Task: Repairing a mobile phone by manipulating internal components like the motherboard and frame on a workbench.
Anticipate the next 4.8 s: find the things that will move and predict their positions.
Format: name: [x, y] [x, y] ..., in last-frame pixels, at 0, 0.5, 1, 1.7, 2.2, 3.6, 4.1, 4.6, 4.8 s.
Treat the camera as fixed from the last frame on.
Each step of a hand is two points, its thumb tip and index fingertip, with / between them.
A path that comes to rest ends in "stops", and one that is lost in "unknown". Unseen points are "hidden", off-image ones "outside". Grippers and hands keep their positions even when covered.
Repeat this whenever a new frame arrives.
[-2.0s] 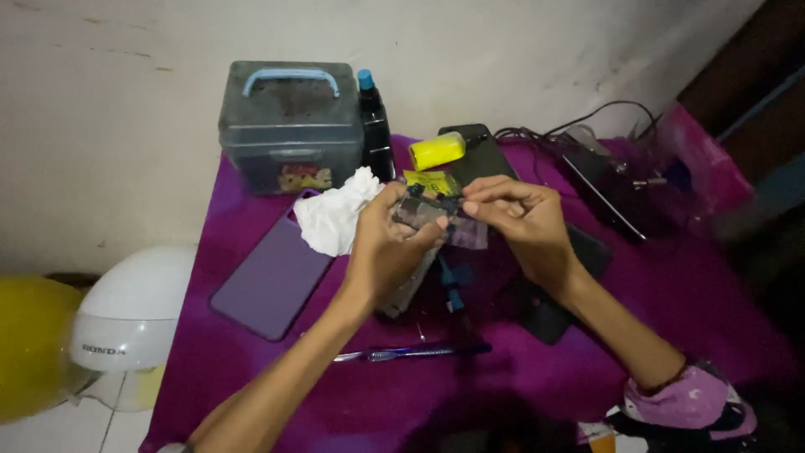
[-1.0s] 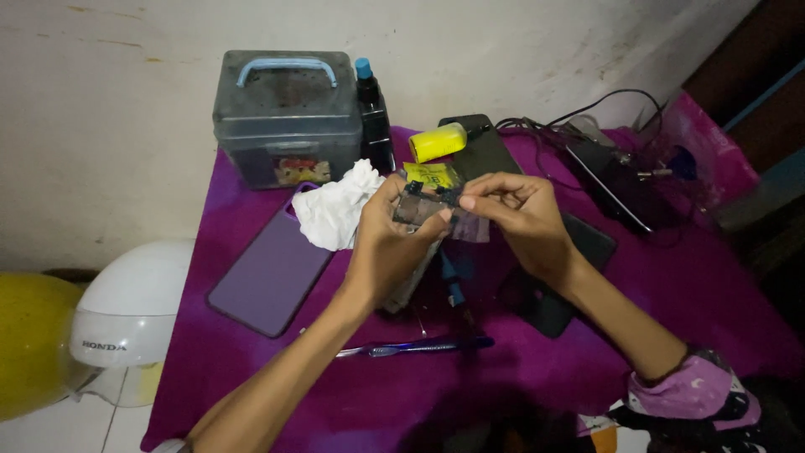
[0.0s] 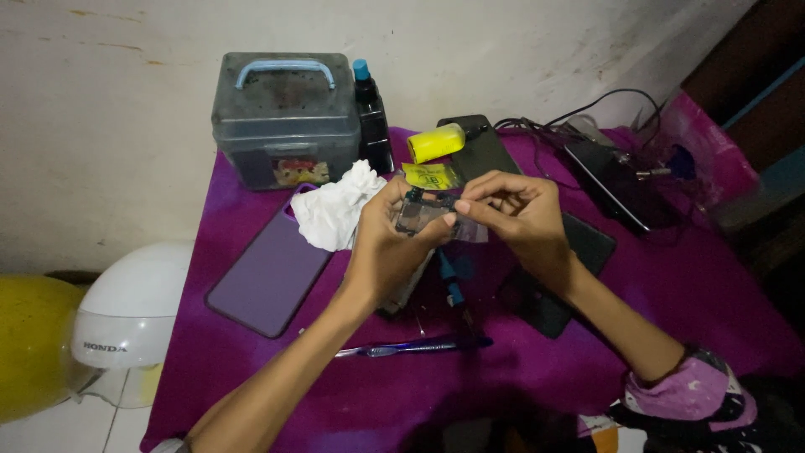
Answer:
left hand: [460, 209]/[435, 205] [456, 217]/[433, 212] [455, 219]/[433, 217] [461, 220]/[436, 221] [461, 221]/[436, 220] [457, 226]/[444, 224] [456, 234]/[449, 227] [461, 230]/[448, 225] [463, 228]/[447, 226]
right hand: [455, 206]/[462, 199] [456, 209]/[464, 202] [458, 208]/[464, 203] [460, 214]/[466, 207] [458, 215]/[466, 207] [460, 222]/[464, 210] [465, 220]/[465, 210] [459, 222]/[459, 211] [458, 222]/[459, 208]

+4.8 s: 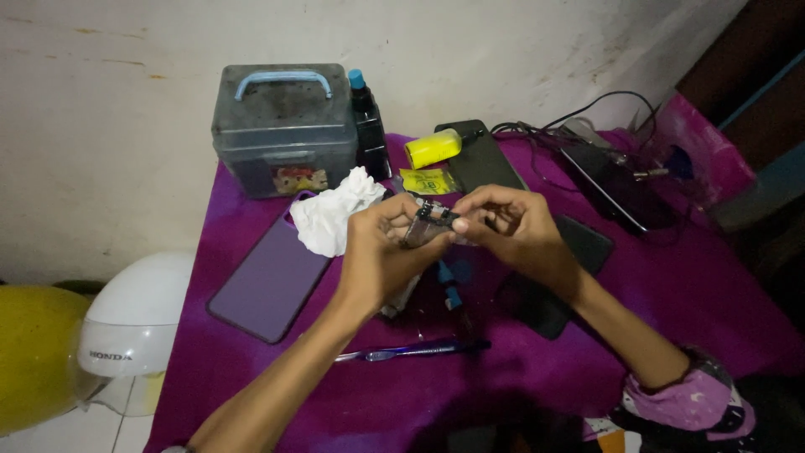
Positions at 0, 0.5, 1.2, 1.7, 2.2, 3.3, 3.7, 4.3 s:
phone motherboard: [430, 221] [430, 222] [419, 215] [418, 214] [434, 227] [460, 213] [463, 204] [459, 200]
silver phone frame with flex cable: [401, 296] [401, 296] [401, 296] [401, 296] [401, 296] [401, 296] [402, 266] [401, 266]
left hand: [454, 235]/[439, 233] [452, 236]/[431, 240] [454, 225]/[429, 211] [449, 221]/[428, 201] [453, 225]/[416, 197] [397, 224]/[367, 195] [408, 244]/[374, 223] [418, 237]/[418, 208]
right hand: [450, 229]/[451, 215] [451, 229]/[453, 220] [466, 206]/[455, 212] [456, 232]/[455, 213] [446, 239]/[433, 178] [473, 213]/[480, 208] [473, 201]/[477, 196] [473, 197]/[473, 189]

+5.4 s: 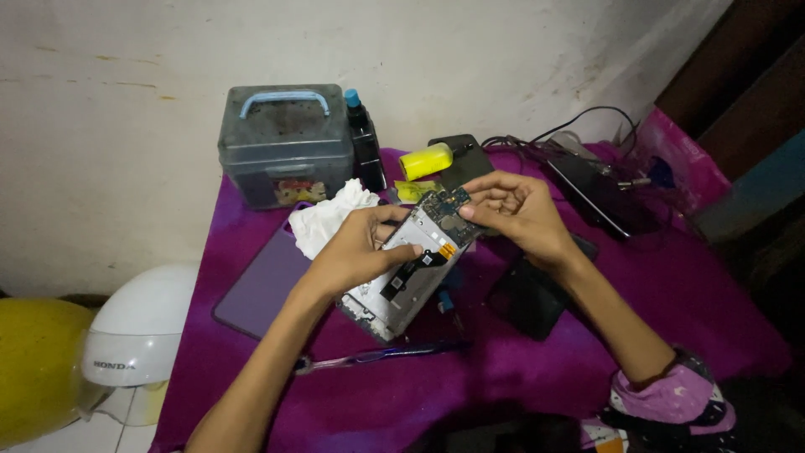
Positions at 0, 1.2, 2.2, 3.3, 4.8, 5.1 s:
phone motherboard: [452, 215] [513, 157] [467, 206] [444, 222] stops
silver phone frame with flex cable: [405, 269] [415, 239] [424, 276] [419, 266] stops
left hand: [421, 254]/[424, 225] [387, 221]/[383, 198] [417, 253]/[420, 224] [415, 255]/[420, 227] [419, 254]/[425, 225] [422, 253]/[426, 225]
right hand: [461, 214]/[461, 187] [520, 148]/[524, 139] [473, 203]/[478, 185] [452, 224]/[454, 204] stops

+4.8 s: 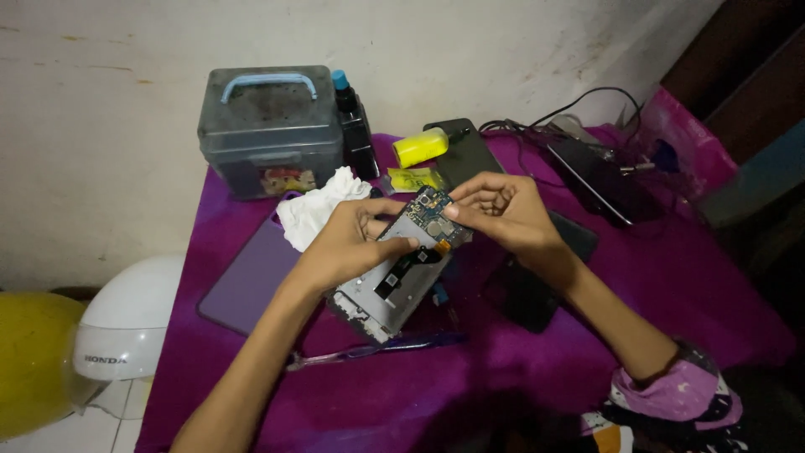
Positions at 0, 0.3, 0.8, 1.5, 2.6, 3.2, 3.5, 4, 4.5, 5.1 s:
left hand: [412, 246]/[419, 216] [415, 245]/[420, 215] [416, 228]/[417, 218] [415, 228]/[412, 220] [413, 229]/[409, 221] [416, 234]/[417, 222] [419, 234]/[423, 222] [414, 231]/[416, 223] [425, 238]/[423, 229] [422, 235]/[419, 230]

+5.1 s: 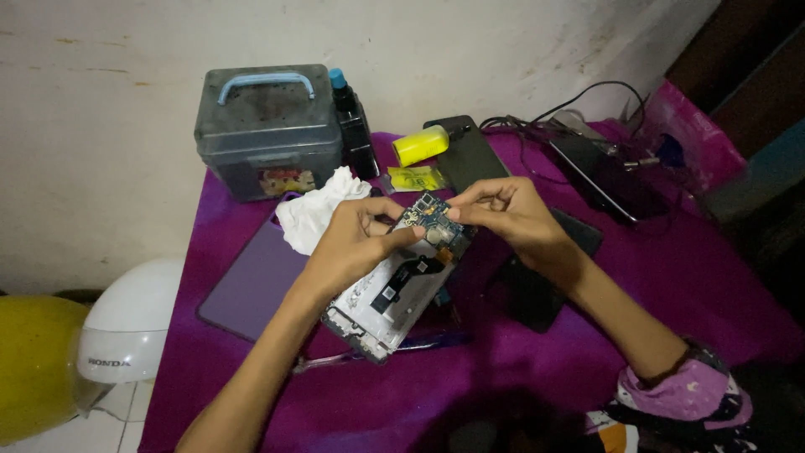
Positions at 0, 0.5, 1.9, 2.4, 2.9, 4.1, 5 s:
left hand: [423, 235]/[420, 229] [426, 236]/[423, 230] [419, 234]/[418, 223] [413, 226]/[407, 216] [412, 228]/[414, 225] [416, 232]/[421, 231] [411, 220]/[403, 236]

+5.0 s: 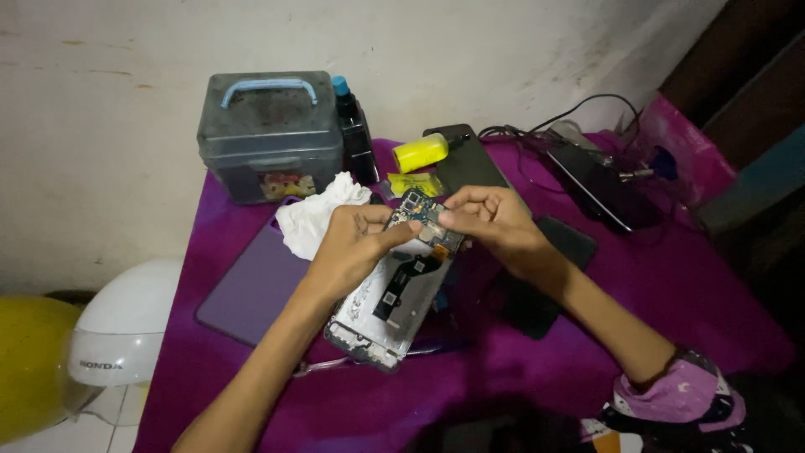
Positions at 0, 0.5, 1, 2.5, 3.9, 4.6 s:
phone motherboard: [425, 220] [404, 202] [405, 204] [427, 243] [415, 233] [415, 235]
silver phone frame with flex cable: [398, 281] [376, 264] [374, 266] [390, 296] [381, 286] [379, 289]
small blue screwdriver: [440, 302] [435, 288] [455, 220] [562, 174] [548, 188] [543, 188]
left hand: [412, 226]/[404, 241] [389, 212]/[383, 225] [385, 216]/[379, 227] [410, 250]/[404, 257] [401, 238]/[388, 253] [399, 238]/[390, 253]
right hand: [436, 219]/[438, 214] [421, 280]/[423, 255] [457, 234]/[451, 217] [548, 185]/[567, 166] [535, 200]/[544, 185] [533, 200]/[542, 182]

